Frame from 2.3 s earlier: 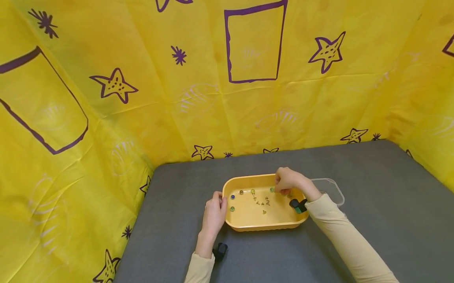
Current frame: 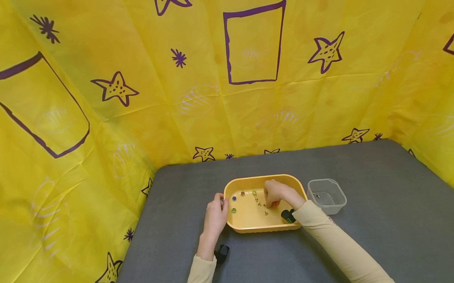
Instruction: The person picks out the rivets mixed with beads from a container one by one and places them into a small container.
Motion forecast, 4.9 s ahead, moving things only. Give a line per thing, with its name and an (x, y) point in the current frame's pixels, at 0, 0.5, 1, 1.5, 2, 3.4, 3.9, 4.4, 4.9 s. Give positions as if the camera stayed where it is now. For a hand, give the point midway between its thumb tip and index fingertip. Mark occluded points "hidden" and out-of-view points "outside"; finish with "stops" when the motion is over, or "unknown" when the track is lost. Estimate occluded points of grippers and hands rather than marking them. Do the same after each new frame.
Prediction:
small metal rivet: hidden hidden hidden (271, 202) (275, 199) (290, 192) (294, 190) (298, 188) (303, 189)
right hand: (267, 206) (269, 206) (270, 206) (273, 202) (277, 197) (290, 191) (295, 189) (299, 189) (304, 188)

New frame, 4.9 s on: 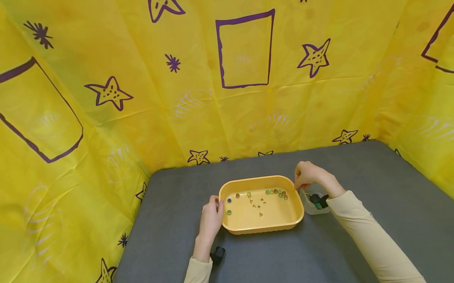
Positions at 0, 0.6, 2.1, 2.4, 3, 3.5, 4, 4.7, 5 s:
small metal rivet: (295, 189) (300, 187) (308, 188) (309, 188) (309, 188) hidden hidden hidden hidden
right hand: (296, 188) (302, 187) (309, 188) (310, 188) (310, 188) (310, 188) (306, 187) (301, 186) (297, 185)

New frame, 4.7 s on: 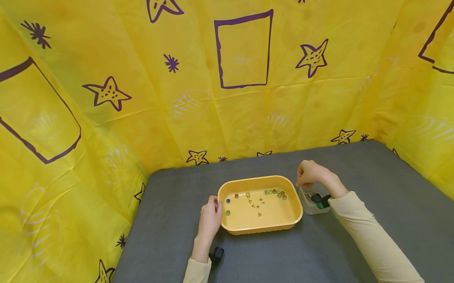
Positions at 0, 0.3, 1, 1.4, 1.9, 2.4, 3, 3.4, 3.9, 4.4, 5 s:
right hand: (300, 186) (296, 185) (288, 187) (285, 188) (281, 189) (276, 191) (273, 192) (271, 195) (267, 199) (265, 201) (263, 203)

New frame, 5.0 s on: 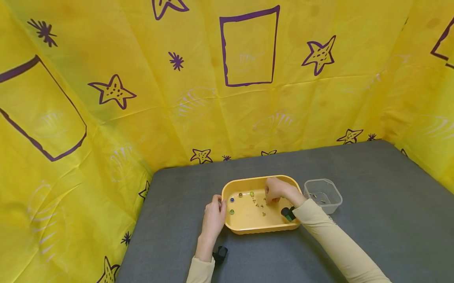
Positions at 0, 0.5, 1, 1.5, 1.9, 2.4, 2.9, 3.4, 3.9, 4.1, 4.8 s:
right hand: (268, 202) (268, 203) (268, 203) (268, 202) (268, 201) (269, 204) (269, 203) (270, 203) (271, 202) (272, 200) (274, 194)

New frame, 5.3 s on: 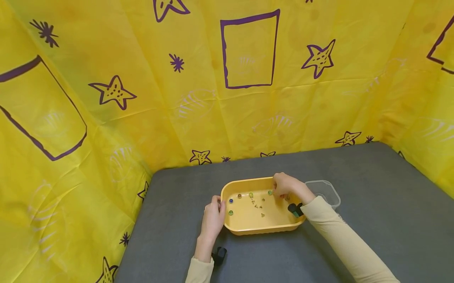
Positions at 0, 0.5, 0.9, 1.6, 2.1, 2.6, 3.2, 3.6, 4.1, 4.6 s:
small metal rivet: (275, 196) (278, 196) (280, 194) (284, 193) (288, 192) (291, 190) (295, 189) (298, 189) (301, 188) (304, 188)
right hand: (277, 194) (281, 192) (282, 192) (286, 190) (289, 189) (292, 189) (296, 188) (300, 188) (302, 187) (305, 187)

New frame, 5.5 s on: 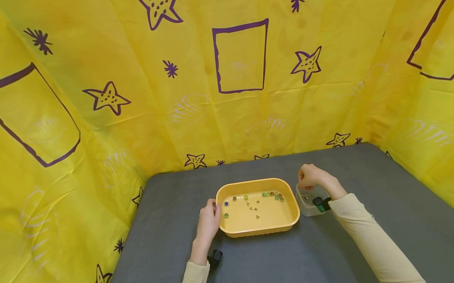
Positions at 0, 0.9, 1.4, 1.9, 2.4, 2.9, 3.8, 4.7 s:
right hand: (302, 187) (304, 189) (306, 190) (307, 190) (307, 190) (306, 190) (300, 187) (288, 188)

